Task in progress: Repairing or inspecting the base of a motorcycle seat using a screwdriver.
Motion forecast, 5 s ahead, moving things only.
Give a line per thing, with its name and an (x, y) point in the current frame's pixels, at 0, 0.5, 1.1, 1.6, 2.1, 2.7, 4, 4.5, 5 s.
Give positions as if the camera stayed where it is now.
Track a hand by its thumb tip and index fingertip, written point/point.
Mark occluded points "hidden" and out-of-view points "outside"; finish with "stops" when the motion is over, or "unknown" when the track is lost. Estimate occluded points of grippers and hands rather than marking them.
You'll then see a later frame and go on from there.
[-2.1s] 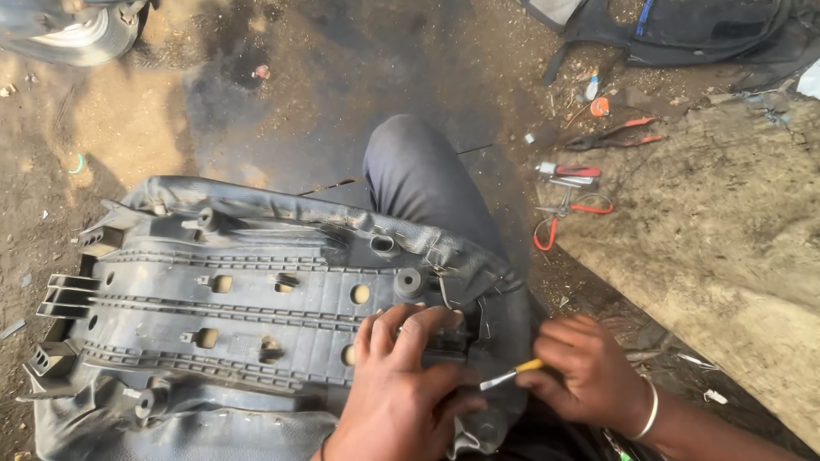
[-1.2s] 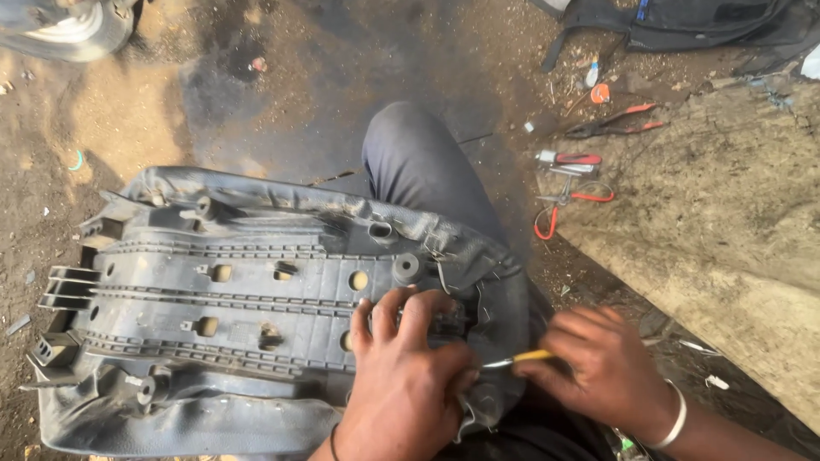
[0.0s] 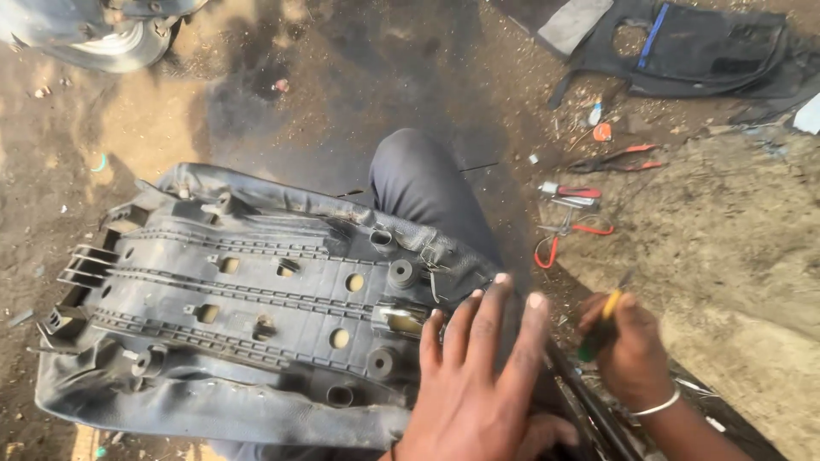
black motorcycle seat: (275, 305) (273, 297) (264, 302) (268, 303) (264, 298) (264, 295) (187, 377) (190, 361) (197, 328)
yellow and green screwdriver: (610, 305) (547, 314) (548, 296) (551, 298) (531, 287) (563, 306) (418, 413) (421, 410) (394, 409)
left hand: (564, 425)/(554, 326) (482, 390)/(452, 342) (467, 385)/(467, 330) (479, 378)/(482, 320) (490, 409)/(514, 405) (495, 435)/(493, 435) outside outside outside
right hand: (633, 303)/(590, 328) (563, 335)/(548, 304) (551, 307)/(571, 292) (548, 312)/(577, 300) (531, 302)/(557, 286) (545, 314)/(539, 315) (468, 442)/(422, 404) (472, 452)/(417, 402) (419, 440)/(393, 394)

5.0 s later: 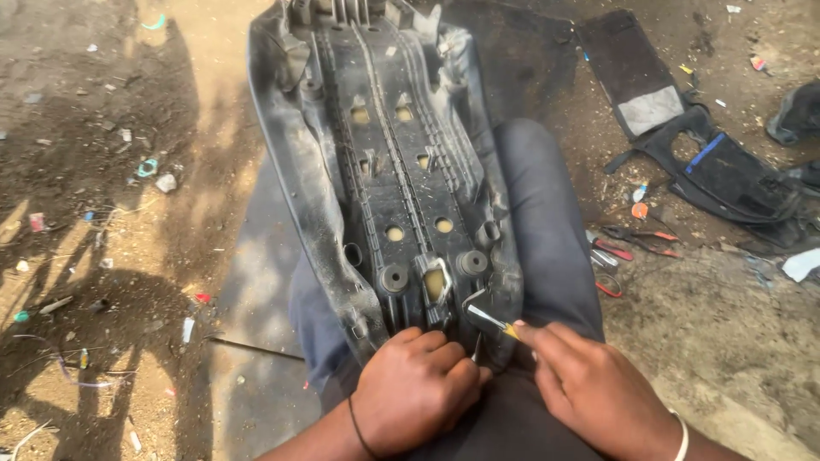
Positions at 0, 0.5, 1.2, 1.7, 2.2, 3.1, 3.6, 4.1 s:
black motorcycle seat: (395, 179) (403, 176) (389, 166) (395, 188) (418, 197) (446, 188) (441, 178) (402, 170)
yellow and green screwdriver: (512, 332) (515, 327) (500, 325) (628, 325) (538, 345) (520, 300) (505, 336) (497, 350)
left hand: (485, 379)/(455, 383) (481, 369)/(458, 371) (466, 387)/(465, 378) (446, 404)/(461, 391) (376, 381)/(335, 347) (440, 340)/(427, 316) (422, 347)/(418, 324) (318, 251)/(263, 208)
right hand: (534, 363)/(515, 319) (547, 362)/(527, 325) (527, 360)/(508, 322) (630, 368)/(625, 303) (570, 385)/(556, 340) (569, 317)/(541, 282) (543, 367)/(527, 335) (528, 382)/(512, 342)

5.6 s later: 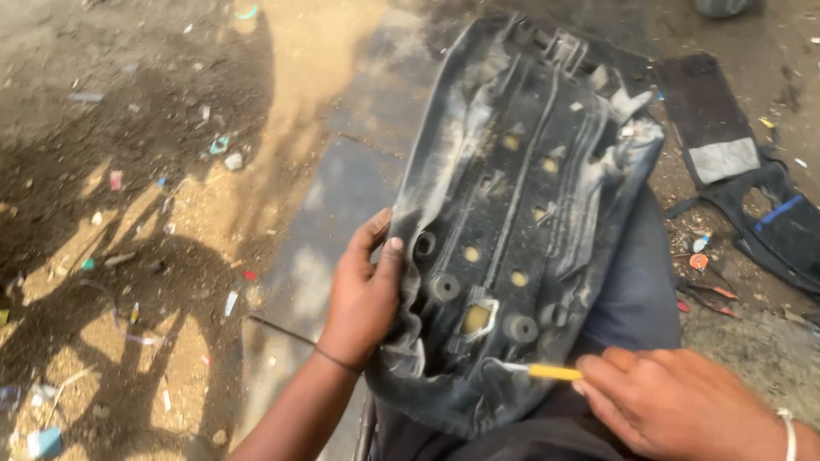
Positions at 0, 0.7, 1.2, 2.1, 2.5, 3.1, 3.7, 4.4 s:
black motorcycle seat: (515, 224) (521, 222) (540, 243) (527, 230) (512, 224) (532, 225) (525, 231) (538, 226)
yellow and green screwdriver: (557, 373) (571, 370) (584, 374) (564, 387) (583, 362) (594, 394) (583, 394) (579, 393)
left hand: (396, 238)/(390, 213) (403, 239)/(400, 218) (474, 322)/(472, 300) (507, 416)/(514, 388) (513, 441)/(531, 404) (487, 408)/(488, 364) (514, 373)/(494, 377) (518, 367)/(490, 372)
right hand: (584, 394)/(585, 378) (576, 385)/(580, 366) (604, 394)/(607, 375) (571, 411)/(600, 394) (577, 380)/(587, 364) (651, 443)/(619, 385) outside/(615, 410) (673, 452)/(603, 393)

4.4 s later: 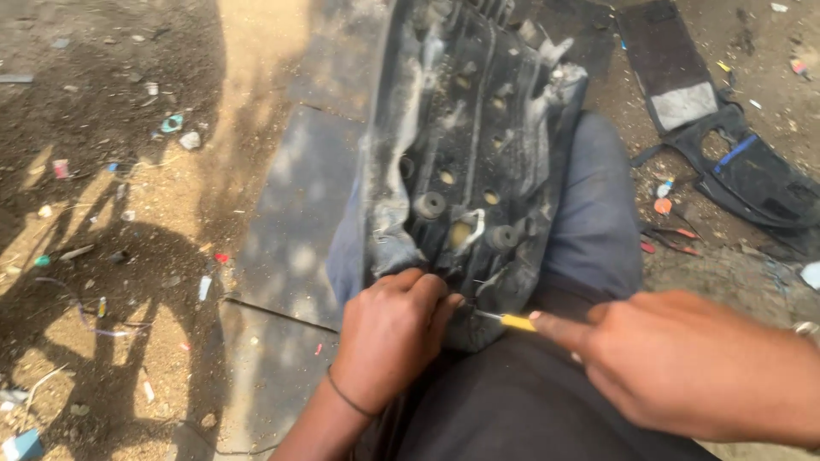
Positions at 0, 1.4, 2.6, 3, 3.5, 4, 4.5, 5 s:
black motorcycle seat: (471, 160) (481, 142) (502, 148) (486, 142) (447, 207) (563, 150) (518, 167) (496, 173)
yellow and green screwdriver: (521, 323) (515, 319) (487, 321) (509, 332) (662, 407) (636, 357) (630, 367) (651, 355)
left hand: (460, 301)/(433, 308) (452, 292)/(429, 293) (446, 310)/(421, 316) (469, 304)/(444, 310) (664, 442)/(639, 411) (642, 326)/(616, 313) (609, 341)/(602, 333) (612, 341)/(605, 334)
right hand: (603, 363)/(544, 322) (577, 380)/(539, 322) (548, 357)/(505, 315) (566, 388)/(533, 330) (709, 452)/(688, 409) (673, 424)/(656, 374) (676, 428)/(651, 387) (710, 399)/(677, 362)

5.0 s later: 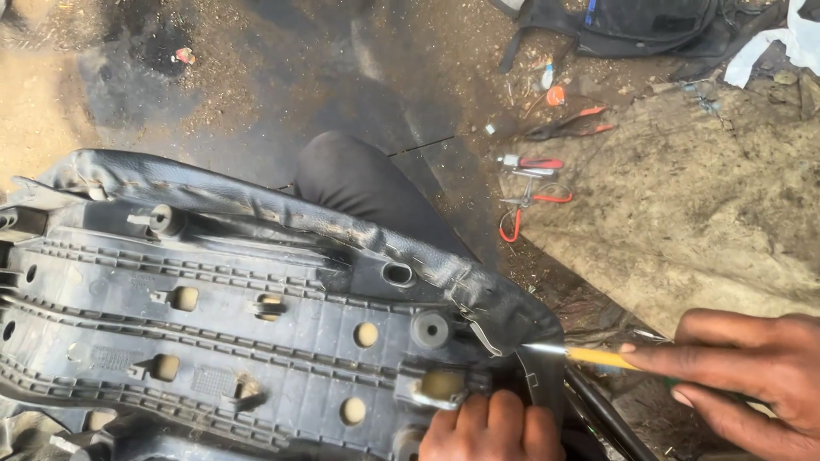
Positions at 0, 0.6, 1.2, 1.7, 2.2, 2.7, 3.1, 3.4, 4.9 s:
black motorcycle seat: (263, 339) (255, 357) (231, 350) (228, 335) (243, 349) (258, 352) (226, 358) (211, 380) (220, 332)
yellow and green screwdriver: (602, 357) (549, 364) (549, 301) hidden hidden hidden (613, 333) (587, 359) (584, 362)
left hand: (530, 425)/(511, 438) (531, 419)/(514, 431) (546, 405)/(519, 419) (523, 459)/(505, 452) outside outside outside outside outside
right hand: (685, 394)/(633, 357) (631, 451)/(591, 389) (536, 355)/(533, 322) outside unknown

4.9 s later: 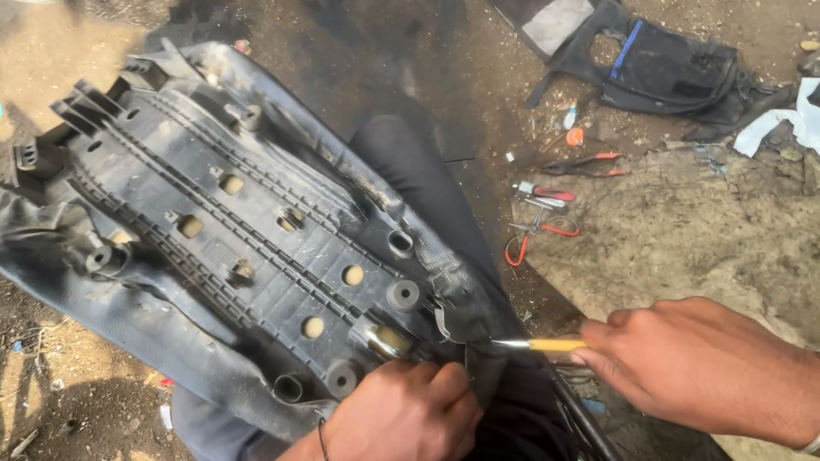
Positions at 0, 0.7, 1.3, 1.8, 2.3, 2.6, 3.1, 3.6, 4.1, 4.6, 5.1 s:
black motorcycle seat: (256, 250) (273, 258) (252, 257) (237, 246) (262, 259) (217, 257) (221, 252) (214, 249) (227, 253) (214, 255) (219, 245)
yellow and green screwdriver: (559, 344) (513, 326) (539, 329) (513, 323) (514, 325) (568, 270) (493, 308) (486, 309) (484, 295) (477, 297) (476, 277)
left hand: (462, 426)/(447, 417) (478, 453)/(451, 438) (472, 444)/(446, 435) outside/(433, 455) (456, 437)/(483, 420) (428, 369)/(410, 332) (420, 362)/(417, 337) (419, 361)/(418, 337) (420, 370)/(421, 351) (416, 386)/(421, 364) (413, 399)/(425, 369)
right hand: (590, 364)/(610, 354) (520, 325)/(519, 308) (561, 344)/(593, 335) (529, 333)/(549, 323) (519, 339)/(522, 317) (568, 292)/(568, 277) (515, 327)/(535, 309) (538, 326)/(539, 299) (500, 301)/(513, 286) (491, 311)/(506, 296) (489, 284)/(499, 275)

